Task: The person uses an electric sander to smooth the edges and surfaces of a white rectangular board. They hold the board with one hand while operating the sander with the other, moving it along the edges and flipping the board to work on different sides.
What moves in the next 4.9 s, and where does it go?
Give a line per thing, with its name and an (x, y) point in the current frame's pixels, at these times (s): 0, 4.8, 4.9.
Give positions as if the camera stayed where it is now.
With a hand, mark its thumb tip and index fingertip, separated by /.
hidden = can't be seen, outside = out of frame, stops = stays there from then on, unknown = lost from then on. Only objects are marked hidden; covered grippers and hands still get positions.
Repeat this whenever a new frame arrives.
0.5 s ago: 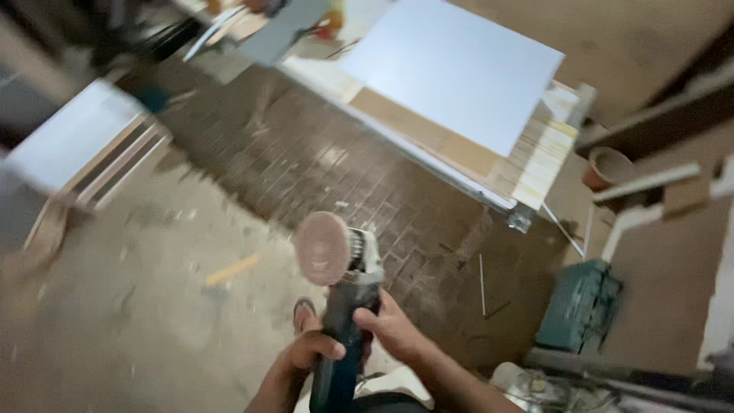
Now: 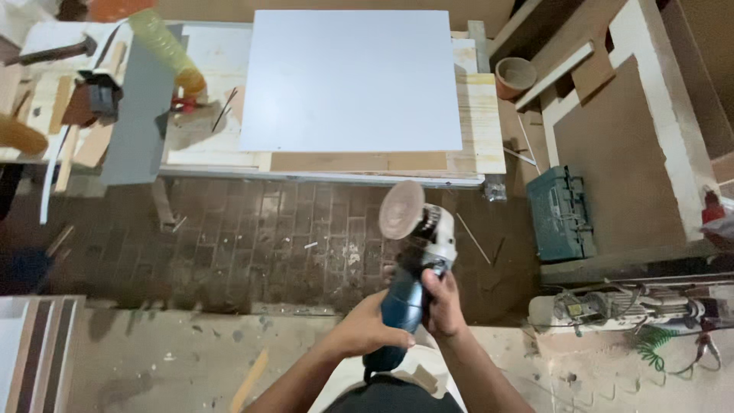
blue electric sander: (411, 281) (462, 84) (461, 85)
right hand: (421, 283)/(403, 262) (466, 56)/(463, 75) (465, 60)/(461, 73)

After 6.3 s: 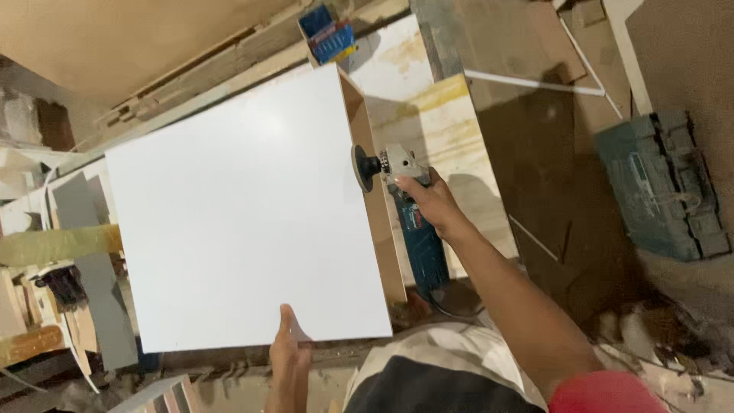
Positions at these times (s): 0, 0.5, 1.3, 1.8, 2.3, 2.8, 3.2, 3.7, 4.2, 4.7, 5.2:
blue electric sander: (414, 218) (430, 298) (452, 386) (448, 356) (473, 394) (564, 344) (563, 299) (544, 261) (452, 222) (459, 179) (451, 251)
white rectangular board: (245, 218) (248, 216) (252, 209) (250, 206) (246, 209) (248, 216) (244, 264) (273, 247) (285, 235) (285, 233) (285, 239)
left hand: (283, 315)/(297, 325) (286, 306)/(293, 311) (279, 299)/(292, 297) (277, 301)/(289, 299) (271, 309)/(286, 304) (185, 341)/(205, 319) (217, 404)/(247, 384) (331, 361)/(348, 337) (353, 342)/(367, 325) (352, 345)/(364, 331) (355, 349)/(371, 336)
right hand: (401, 183)/(409, 172) (418, 265)/(435, 243) (435, 366)/(464, 329) (425, 336)/(455, 300) (456, 372)/(481, 337) (568, 330)/(550, 329) (567, 281)/(547, 294) (548, 233)/(531, 238) (462, 186)/(453, 187) (467, 145)/(464, 145) (459, 212)/(456, 208)

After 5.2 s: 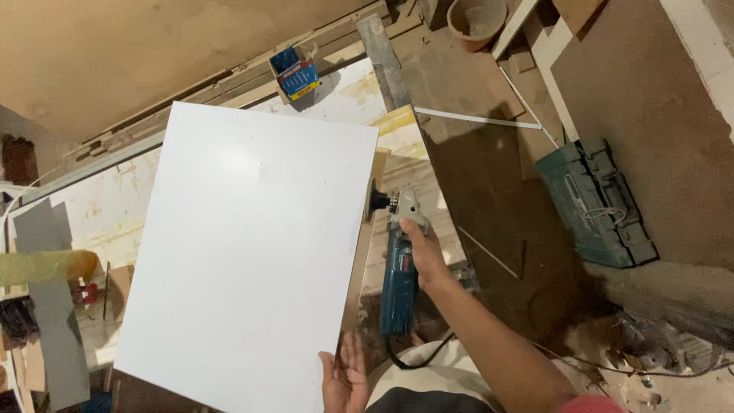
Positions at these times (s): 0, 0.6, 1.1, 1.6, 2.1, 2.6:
blue electric sander: (401, 257) (405, 211) (390, 271) (390, 336) (384, 396) outside
white rectangular board: (250, 255) (250, 258) (249, 252) (250, 248) (248, 262) (253, 275)
left hand: (317, 362)/(334, 350) (244, 399)/(279, 380) (282, 405)/(271, 384) (277, 379)/(293, 365) (272, 385)/(283, 367) (276, 401)/(281, 378)
right hand: (406, 220)/(406, 219) (408, 178)/(404, 183) (394, 238)/(389, 245) (387, 302)/(380, 312) (361, 363)/(398, 346) (375, 411)/(412, 383)

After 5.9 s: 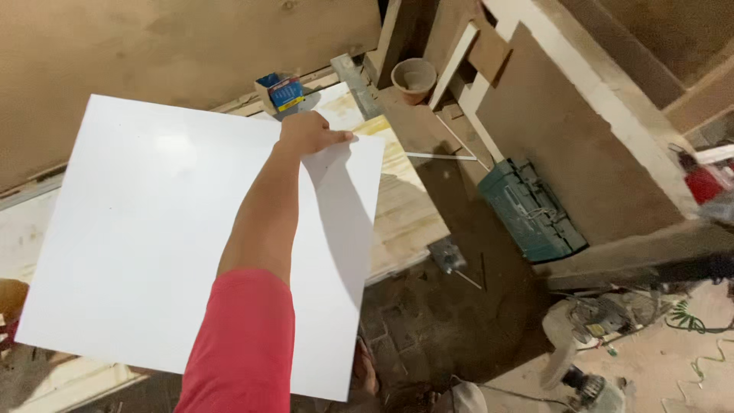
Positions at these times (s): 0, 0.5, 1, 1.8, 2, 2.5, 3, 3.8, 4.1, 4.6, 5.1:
blue electric sander: (599, 396) (451, 353) (397, 282) (403, 202) (403, 202) (399, 240) (400, 208) (406, 284) (400, 264) (394, 333) outside
white rectangular board: (206, 241) (217, 242) (228, 237) (237, 230) (238, 230) (236, 234) (239, 227) (245, 224) (250, 224) (241, 229) (248, 236)
left hand: (356, 144)/(322, 154) (342, 141)/(321, 147) (351, 132)/(332, 144) (347, 131)/(328, 158) (345, 133)/(329, 159) (344, 131)/(328, 157) (346, 130)/(329, 155) (342, 143)/(329, 145) (313, 323)/(295, 269) (303, 403)/(299, 336) (291, 376)/(302, 327)
right hand: (325, 396)/(321, 381) (466, 325)/(456, 331) (397, 239)/(421, 254) (402, 159)/(418, 180) (402, 159)/(418, 180) (397, 204)/(404, 210) (401, 169)/(416, 191) (396, 241)/(414, 251) (401, 223)/(419, 238) (395, 290)/(416, 290) (388, 373)/(407, 356)

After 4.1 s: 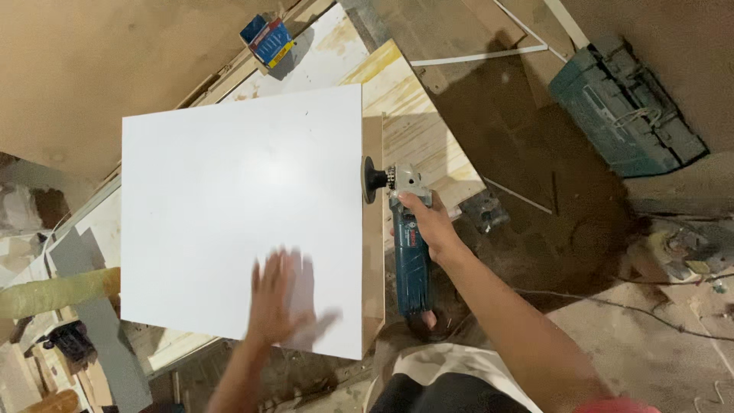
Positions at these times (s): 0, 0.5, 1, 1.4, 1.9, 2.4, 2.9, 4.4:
blue electric sander: (409, 235) (409, 305) (408, 383) outside (405, 411) (408, 395) (402, 312) (430, 379)
white rectangular board: (244, 220) (242, 222) (250, 228) (263, 236) (268, 242) (266, 231) (263, 226) (263, 239)
left hand: (325, 303)/(298, 255) (330, 367)/(319, 310) (325, 336)/(321, 302) (336, 345)/(319, 298) (333, 343)/(316, 300) (335, 343)/(316, 297) (331, 350)/(315, 305) (357, 358)/(359, 299)
right hand: (399, 195)/(436, 197) (401, 269)/(437, 253) (394, 355)/(428, 322) (394, 400)/(427, 355) (391, 390)/(422, 349) (390, 377)/(416, 337) (393, 292)/(417, 261) (426, 347)/(453, 339)

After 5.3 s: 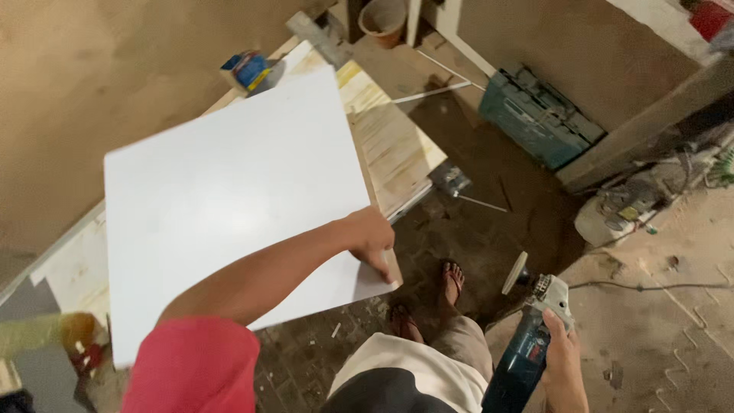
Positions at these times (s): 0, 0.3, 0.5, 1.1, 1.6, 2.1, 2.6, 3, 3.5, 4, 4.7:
blue electric sander: (531, 342) (535, 321) (520, 282) (463, 258) (454, 246) (460, 244) (447, 259) (459, 245) (458, 246) (427, 275) (419, 279)
white rectangular board: (235, 212) (296, 191) (325, 194) (318, 187) (317, 186) (317, 192) (324, 182) (326, 180) (325, 183) (334, 186) (306, 188)
left hand: (388, 293)/(369, 255) (464, 191)/(426, 173) (471, 136)/(429, 134) (463, 143)/(427, 148) (372, 284)/(374, 235) (361, 284)/(376, 246) (359, 286)/(375, 249) (357, 287)/(368, 251) (356, 288)/(366, 251) (361, 283)/(375, 247) (302, 291)/(299, 245)
right hand: (544, 322)/(553, 319) (553, 294)/(553, 295) (531, 258)/(542, 258) (478, 227)/(492, 237) (473, 221)/(480, 224) (479, 217)/(482, 220) (462, 233)/(465, 238) (478, 219)/(474, 227) (479, 220)/(472, 231) (449, 249)/(444, 258) (444, 252)/(452, 270)

